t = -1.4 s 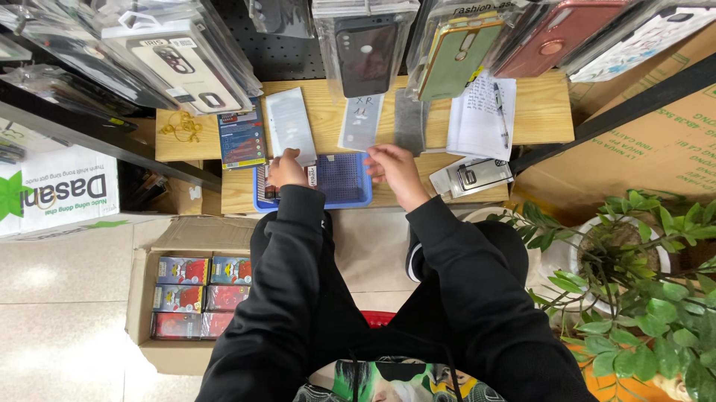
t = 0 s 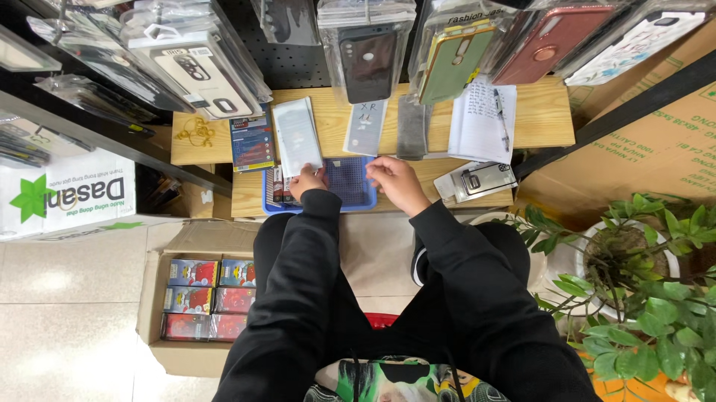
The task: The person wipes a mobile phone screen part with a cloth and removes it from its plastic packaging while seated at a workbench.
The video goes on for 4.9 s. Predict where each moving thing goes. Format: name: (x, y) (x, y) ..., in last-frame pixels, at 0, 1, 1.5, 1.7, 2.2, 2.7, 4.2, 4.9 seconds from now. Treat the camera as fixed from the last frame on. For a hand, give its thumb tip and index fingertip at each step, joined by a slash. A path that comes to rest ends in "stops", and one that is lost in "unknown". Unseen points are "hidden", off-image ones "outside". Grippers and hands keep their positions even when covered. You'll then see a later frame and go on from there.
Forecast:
white packaging sleeve: (298, 136) (328, 153) (378, 156) (359, 179) (354, 177) (343, 164) (377, 217) (391, 218)
black and red printed screen protector: hidden hidden hidden hidden hidden hidden (389, 173) (421, 171)
left hand: (308, 165)/(302, 175) (345, 175)/(345, 174) (352, 155)/(368, 154) (326, 152)/(380, 149) (327, 152)/(384, 167) (332, 153)/(353, 134) (384, 186)/(382, 204) (394, 188)/(429, 209)
right hand: (369, 171)/(366, 168) (366, 173)/(363, 171) (377, 171)/(370, 175) (366, 198)/(359, 206) (353, 205)/(365, 223) (358, 203)/(366, 207) (399, 170)/(397, 173) (441, 138)/(433, 136)

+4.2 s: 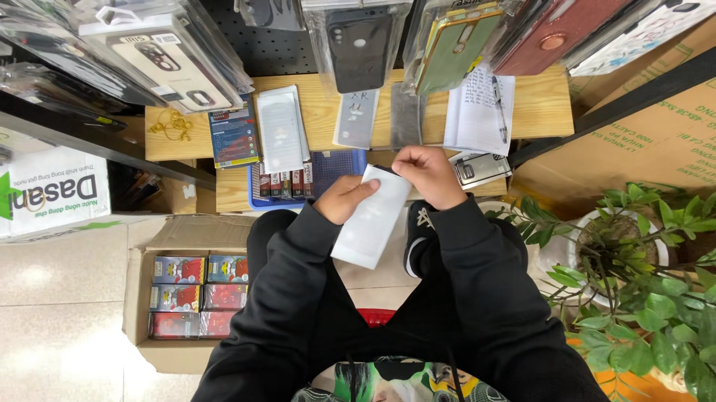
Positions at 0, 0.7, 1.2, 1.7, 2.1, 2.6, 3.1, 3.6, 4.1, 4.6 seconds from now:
white packaging sleeve: (371, 217) (387, 221) (390, 224) (390, 227) (387, 229) (378, 253) (368, 242) (358, 233) (342, 227) (334, 222)
black and red printed screen protector: (384, 169) (417, 165) (461, 146) (422, 167) (408, 182) (386, 201) (371, 188) (352, 178) (338, 171) (327, 165)
left hand: (378, 182)/(376, 201) (390, 187)/(427, 207) (395, 192)/(430, 217) (385, 176)/(431, 201) (378, 174)/(427, 193) (366, 165)/(412, 180) (343, 153)/(389, 158) (319, 143)/(366, 140) (304, 140)/(354, 140) (293, 140)/(340, 131)
right hand: (393, 165)/(392, 168) (439, 131)/(430, 128) (523, 113)/(481, 95) (469, 120)/(427, 111) (436, 134)/(405, 124) (409, 150)/(387, 134) (385, 168)/(376, 132) (361, 190)/(345, 162) (343, 211)/(329, 181) (336, 226)/(320, 196)

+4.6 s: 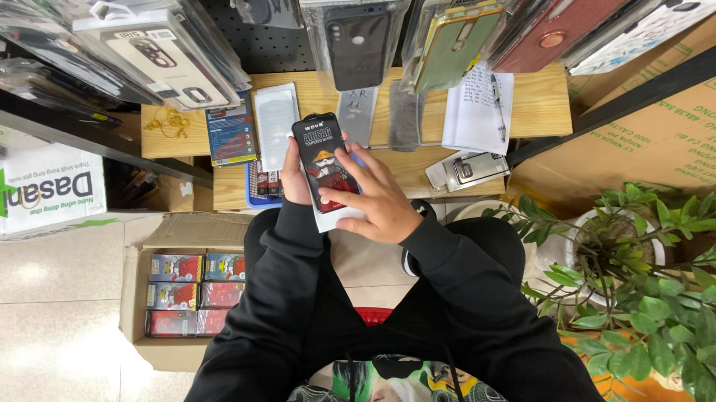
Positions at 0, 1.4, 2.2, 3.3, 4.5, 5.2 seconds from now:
white packaging sleeve: (332, 220) (329, 219) (334, 216) (334, 214) (352, 243) (348, 238)
black and red printed screen protector: (326, 163) (321, 159) (323, 159) (319, 158) (364, 192) (358, 185)
left hand: (291, 138)/(339, 129) (285, 137)/(332, 126) (288, 138)/(331, 126) (280, 135)/(327, 126) (351, 158)/(386, 162) (346, 130)/(374, 133)
right hand: (334, 224)/(319, 194) (331, 238)/(315, 209) (331, 225)/(317, 192) (346, 200)/(339, 170) (373, 189)/(364, 142) (349, 208)/(333, 172)

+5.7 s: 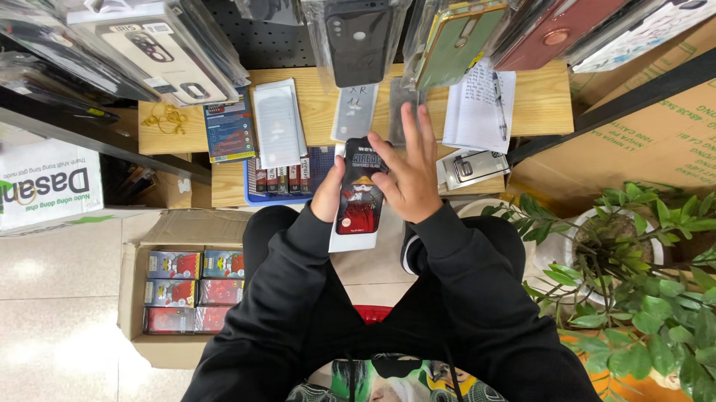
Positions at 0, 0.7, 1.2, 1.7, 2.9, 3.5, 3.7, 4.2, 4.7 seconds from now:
white packaging sleeve: (352, 241) (360, 236) (339, 219) (335, 215) (330, 206) (329, 200) (331, 199) (333, 208) (335, 211)
black and red printed screen protector: (361, 186) (360, 183) (321, 161) (310, 157) (310, 152) (303, 152) (306, 151) (313, 153) (314, 153)
left hand: (337, 153)/(377, 151) (335, 150)/(363, 145) (291, 137)/(330, 133) (273, 136)/(326, 120) (267, 133)/(313, 117) (262, 137)/(304, 120) (265, 135)/(307, 120) (272, 134)/(317, 121) (278, 137)/(322, 124)
right hand: (377, 175)/(367, 134) (373, 186)/(379, 133) (359, 219)/(340, 178) (357, 215)/(339, 179) (339, 224)/(323, 198) (345, 201)/(337, 178) (342, 212)/(329, 188) (338, 224)/(324, 199) (335, 221)/(323, 197)

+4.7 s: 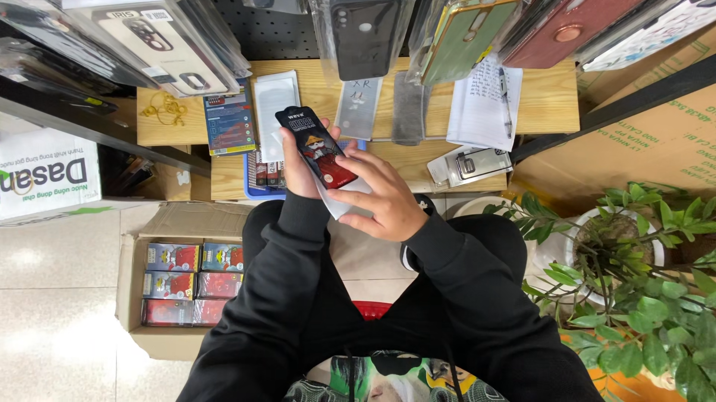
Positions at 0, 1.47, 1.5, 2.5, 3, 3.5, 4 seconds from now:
white packaging sleeve: (337, 207) (340, 215) (340, 215) (343, 219) (353, 225) (350, 227) (353, 234)
black and red printed screen protector: (317, 147) (329, 154) (329, 154) (334, 155) (360, 168) (353, 167) (367, 182)
left hand: (281, 131)/(325, 118) (302, 135)/(340, 127) (303, 134)/(341, 127) (312, 134)/(348, 129) (348, 140)/(365, 127) (333, 123)/(371, 130) (358, 156)/(386, 153)
right hand: (338, 218)/(326, 193) (340, 204)/(329, 179) (340, 204)/(330, 179) (337, 202)/(329, 174) (359, 177)/(356, 139) (345, 205)/(328, 169) (404, 149)/(392, 103)

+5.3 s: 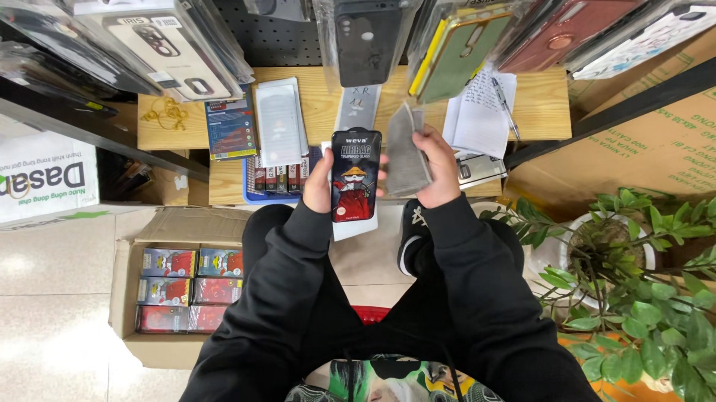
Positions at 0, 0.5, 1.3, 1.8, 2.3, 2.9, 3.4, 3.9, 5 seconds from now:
gray cleaning cloth: (407, 151) (392, 133) (414, 141) (425, 134) (373, 158) (385, 170) (379, 168) (373, 165) (348, 188)
left hand: (327, 148)/(375, 148) (350, 155)/(364, 139) (339, 153)/(379, 155) (341, 150)/(386, 155) (331, 147)/(367, 137) (332, 145)/(353, 133) (335, 150)/(350, 136) (336, 140)/(352, 125) (328, 151)/(357, 139)
right hand: (418, 141)/(420, 130) (403, 155)/(402, 154) (431, 140)/(430, 132) (421, 141)/(426, 133) (352, 184)/(345, 173) (390, 150)/(393, 146) (378, 156)/(391, 155) (372, 154)/(381, 158) (346, 192)/(353, 180)

